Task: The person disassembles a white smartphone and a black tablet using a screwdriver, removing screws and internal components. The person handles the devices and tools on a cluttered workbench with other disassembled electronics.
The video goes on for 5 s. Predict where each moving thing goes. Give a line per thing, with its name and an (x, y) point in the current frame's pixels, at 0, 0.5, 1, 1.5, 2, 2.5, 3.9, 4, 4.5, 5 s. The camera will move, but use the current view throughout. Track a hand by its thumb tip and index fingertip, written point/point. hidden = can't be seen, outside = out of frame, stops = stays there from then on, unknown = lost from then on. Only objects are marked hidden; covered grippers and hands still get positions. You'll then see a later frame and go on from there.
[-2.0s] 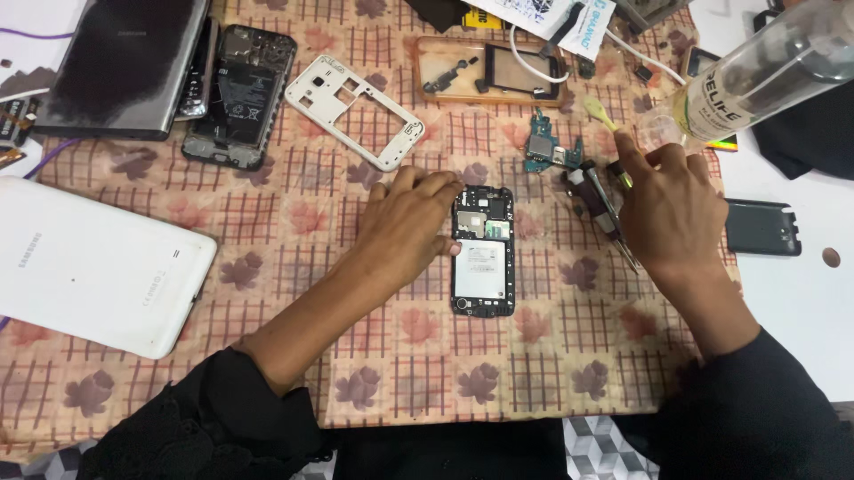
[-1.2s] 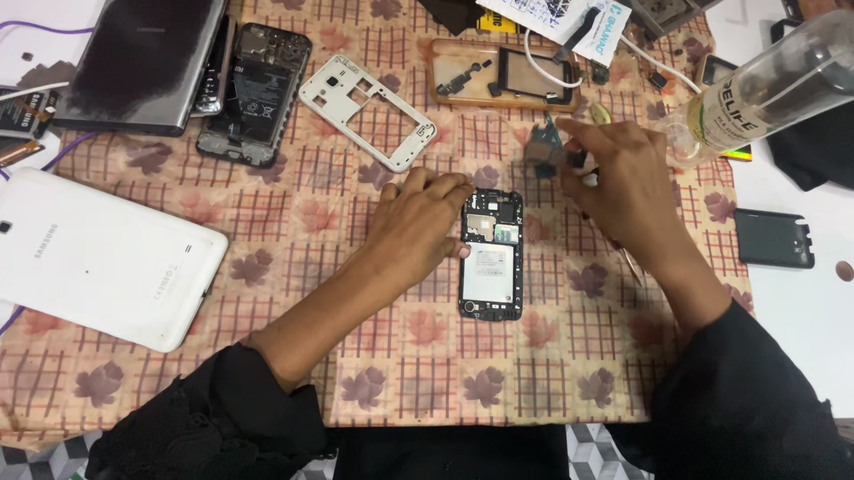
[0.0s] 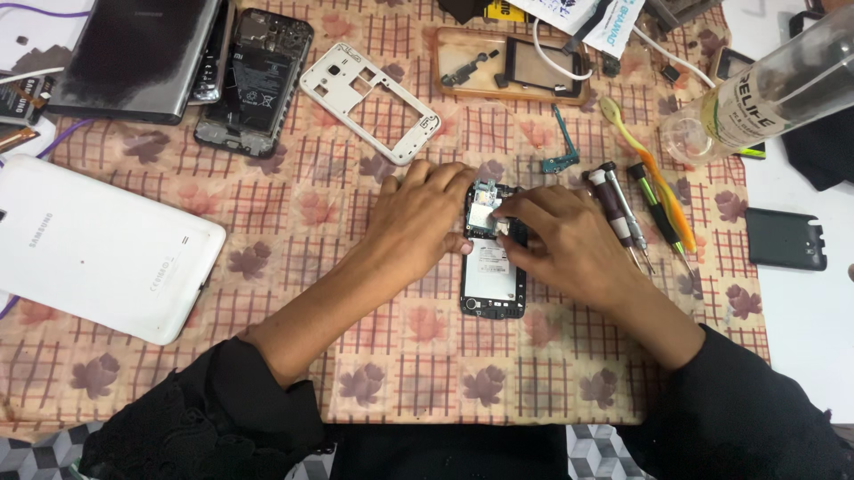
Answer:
blue main circuit board with metal shields: (484, 212) (485, 212) (484, 213) (486, 212) (510, 221) stops
teal L-shaped circuit board: (568, 151) (568, 151) (568, 151) (568, 151) (573, 148) (549, 176) (522, 273) (523, 274) (522, 293) (522, 293)
left hand: (468, 251)/(468, 168) (467, 253)/(470, 176) (468, 256)/(470, 177) (462, 252)/(478, 190) (477, 232)/(477, 191) (477, 229)/(476, 191) (478, 227)/(476, 192) (482, 234)/(478, 189) (501, 302)/(487, 193) (501, 318)/(494, 212)
right hand: (505, 244)/(504, 214) (510, 242)/(500, 216) (535, 236)/(496, 219) (515, 232)/(489, 219) (590, 177)/(571, 162) (562, 188)/(556, 167) (529, 332)/(502, 303) (529, 336)/(501, 304) (642, 240)/(641, 220) (662, 202)/(657, 181)

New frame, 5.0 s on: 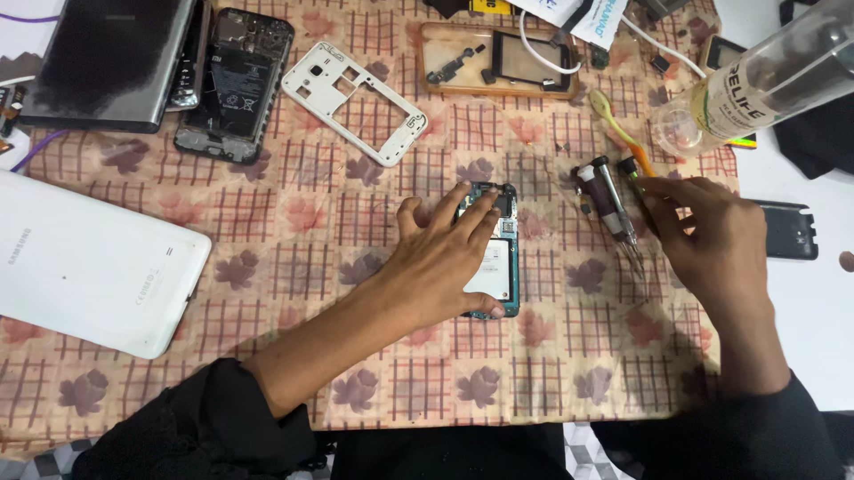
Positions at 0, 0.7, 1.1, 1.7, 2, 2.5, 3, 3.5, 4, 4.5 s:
clear spray bottle: (758, 85) (766, 81) (763, 80) (782, 106) (780, 102) (776, 119) (657, 288) (607, 303) (690, 215) (718, 202)
left hand: (494, 322)/(484, 215) (485, 320)/(486, 215) (485, 317)/(486, 214) (490, 310)/(488, 215) (490, 309)/(488, 215) (487, 314)/(488, 214) (474, 320)/(487, 216) (477, 321)/(455, 190) stops
right hand: (652, 200)/(647, 179) (805, 68)/(807, 46) (774, 77)/(803, 34) (812, 74)/(820, 50) (817, 71)/(812, 53) (792, 62)/(809, 38) (606, 280)/(615, 187) (534, 278)/(515, 197) (655, 201)/(787, 110) (714, 192)/(813, 139)

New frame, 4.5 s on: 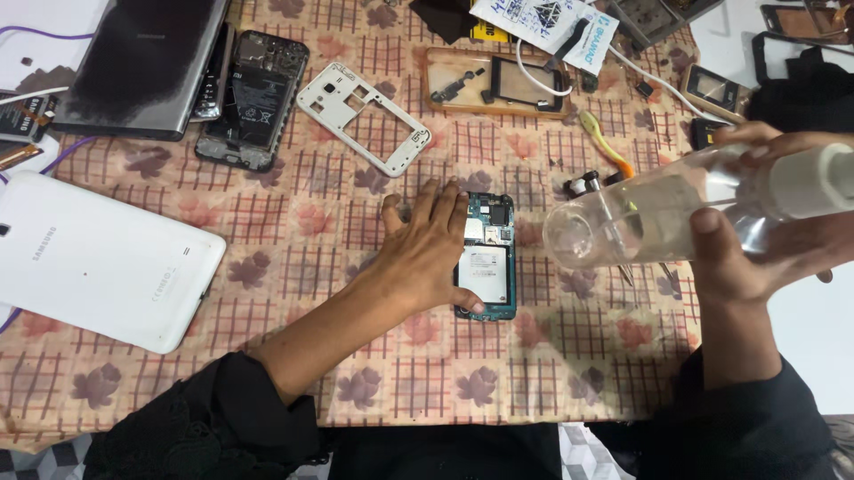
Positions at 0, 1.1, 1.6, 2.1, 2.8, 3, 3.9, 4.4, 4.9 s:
opened smartphone body: (486, 256) (486, 256) (486, 256) (486, 256) (486, 256) (486, 256) (484, 260) (484, 280) (507, 267)
white phone midframe: (363, 119) (363, 119) (363, 119) (359, 116) (513, 199) (504, 237) (484, 256) (484, 278) (508, 264)
clear spray bottle: (701, 207) (777, 155) (766, 144) stops
left hand: (473, 320)/(456, 198) (476, 320)/(457, 199) (484, 295)/(458, 188) (389, 193)/(376, 160) (444, 235)/(466, 236) (459, 291)/(468, 279) (475, 260)/(469, 190) (463, 288)/(468, 201) (499, 268)/(498, 173)
right hand: (698, 198)/(785, 150) (800, 126)/(836, 101) (832, 109)/(808, 100) (739, 166)/(806, 146) (549, 209)/(564, 145) (534, 233)/(542, 165) (508, 260)/(521, 193) (508, 281)/(517, 214) (525, 246)/(513, 245)

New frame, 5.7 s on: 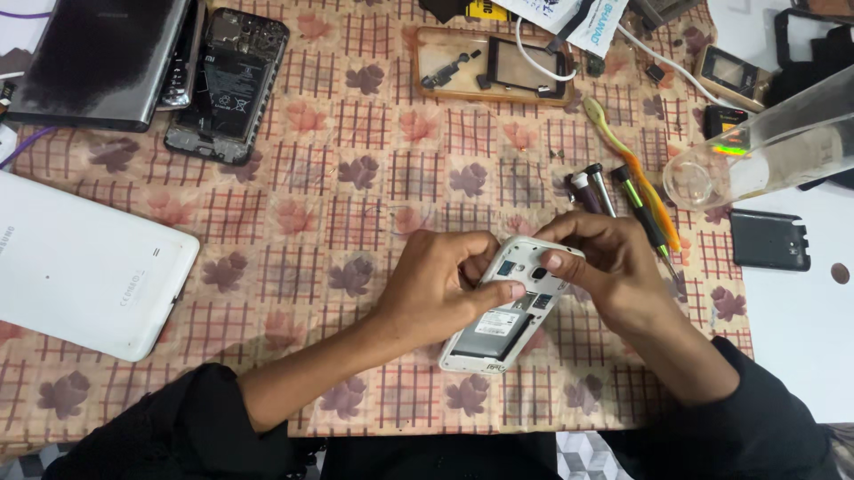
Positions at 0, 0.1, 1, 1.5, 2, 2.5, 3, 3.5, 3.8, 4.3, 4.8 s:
opened smartphone body: (507, 311) (505, 315) (495, 225) (531, 185) (543, 159) (502, 202) (492, 246) stops
white phone midframe: (510, 305) (509, 310) (496, 221) (533, 179) (544, 154) (503, 199) (492, 243) stops
green and black screwdriver: (646, 219) (646, 219) (646, 219) (646, 219) (646, 219) (646, 219) (646, 219) (642, 216) (652, 179) (663, 162) (627, 251)
left hand: (512, 294)/(500, 282) (514, 295)/(504, 283) (477, 216)/(468, 219) (493, 244)/(477, 258) (492, 238)/(498, 237) (480, 232)/(473, 208) (486, 248)/(449, 159) (455, 208)/(458, 180) (383, 187)/(392, 179) (379, 214)/(367, 212) (500, 271)/(495, 253)
right hand: (544, 262)/(537, 248) (543, 263)/(537, 253) (525, 264)/(511, 245) (534, 244)/(525, 228) (554, 224)/(540, 206) (516, 259)/(506, 245) (635, 207)/(638, 190) (637, 217)/(651, 203) (646, 184)/(672, 152) (650, 179)/(741, 127) (614, 252)/(717, 226)

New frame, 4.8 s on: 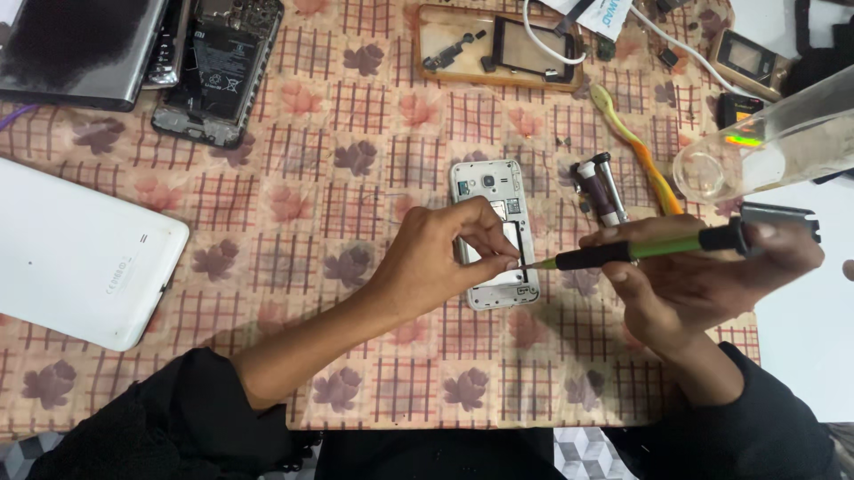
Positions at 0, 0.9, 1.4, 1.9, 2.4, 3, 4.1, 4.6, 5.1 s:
green and black screwdriver: (640, 249) (631, 259) (553, 289) (542, 296) (582, 282) (646, 295) (665, 295) (659, 303) (586, 288)
left hand: (502, 265)/(497, 246) (507, 260)/(507, 237) (476, 189)/(475, 182) (457, 169)/(454, 163) (480, 278)/(498, 262) (509, 283)/(510, 276) (509, 277)/(515, 272) (511, 282)/(515, 278) (486, 216)/(489, 218)
right hand: (623, 248)/(736, 225) (604, 262)/(709, 242) (547, 313)/(582, 272) (537, 318)/(571, 285) (582, 300)/(632, 270) (635, 312)/(626, 277) (635, 285)/(774, 291) (632, 295)/(719, 281) (585, 307)/(648, 278)

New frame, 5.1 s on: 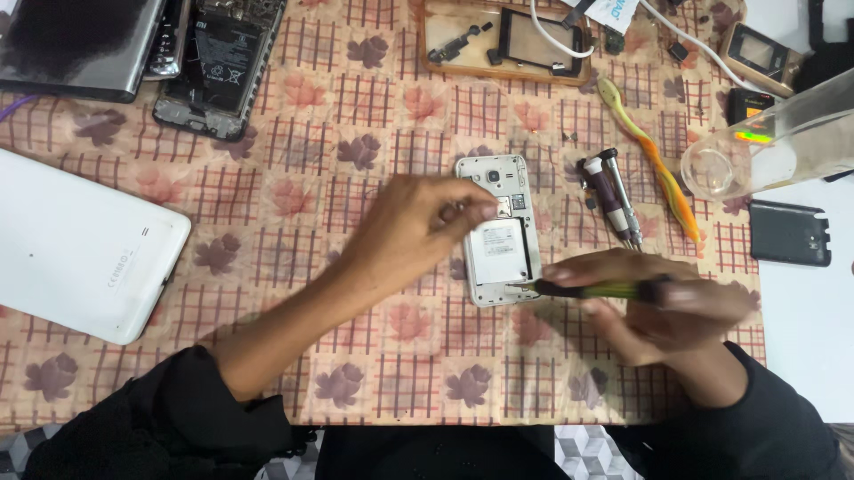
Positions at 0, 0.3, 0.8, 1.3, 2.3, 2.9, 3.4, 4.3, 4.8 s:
opened smartphone body: (499, 233) (499, 233) (499, 233) (499, 233) (499, 233) (499, 233) (502, 241) (495, 250) (492, 253)
white phone midframe: (499, 231) (499, 231) (499, 231) (499, 231) (499, 231) (499, 231) (502, 238) (495, 247) (492, 250)
green and black screwdriver: (596, 289) (566, 299) (550, 301) (548, 304) (545, 297) (560, 297) (542, 292) (526, 310) (532, 319)
left hand: (492, 214)/(495, 216) (431, 193)/(440, 192) (382, 205)/(396, 195) (374, 201)/(394, 193) (331, 165)/(356, 164) (330, 187)/(349, 193) (460, 244)/(471, 236) (467, 257)/(464, 244) (469, 250)/(463, 242)
right hand: (592, 307)/(659, 279) (565, 318)/(597, 288) (548, 311)/(577, 288) (545, 316)/(576, 293) (541, 326)/(576, 287) (539, 323)/(596, 285) (538, 328)/(578, 290) (514, 336)/(547, 298) (514, 354)/(551, 305)

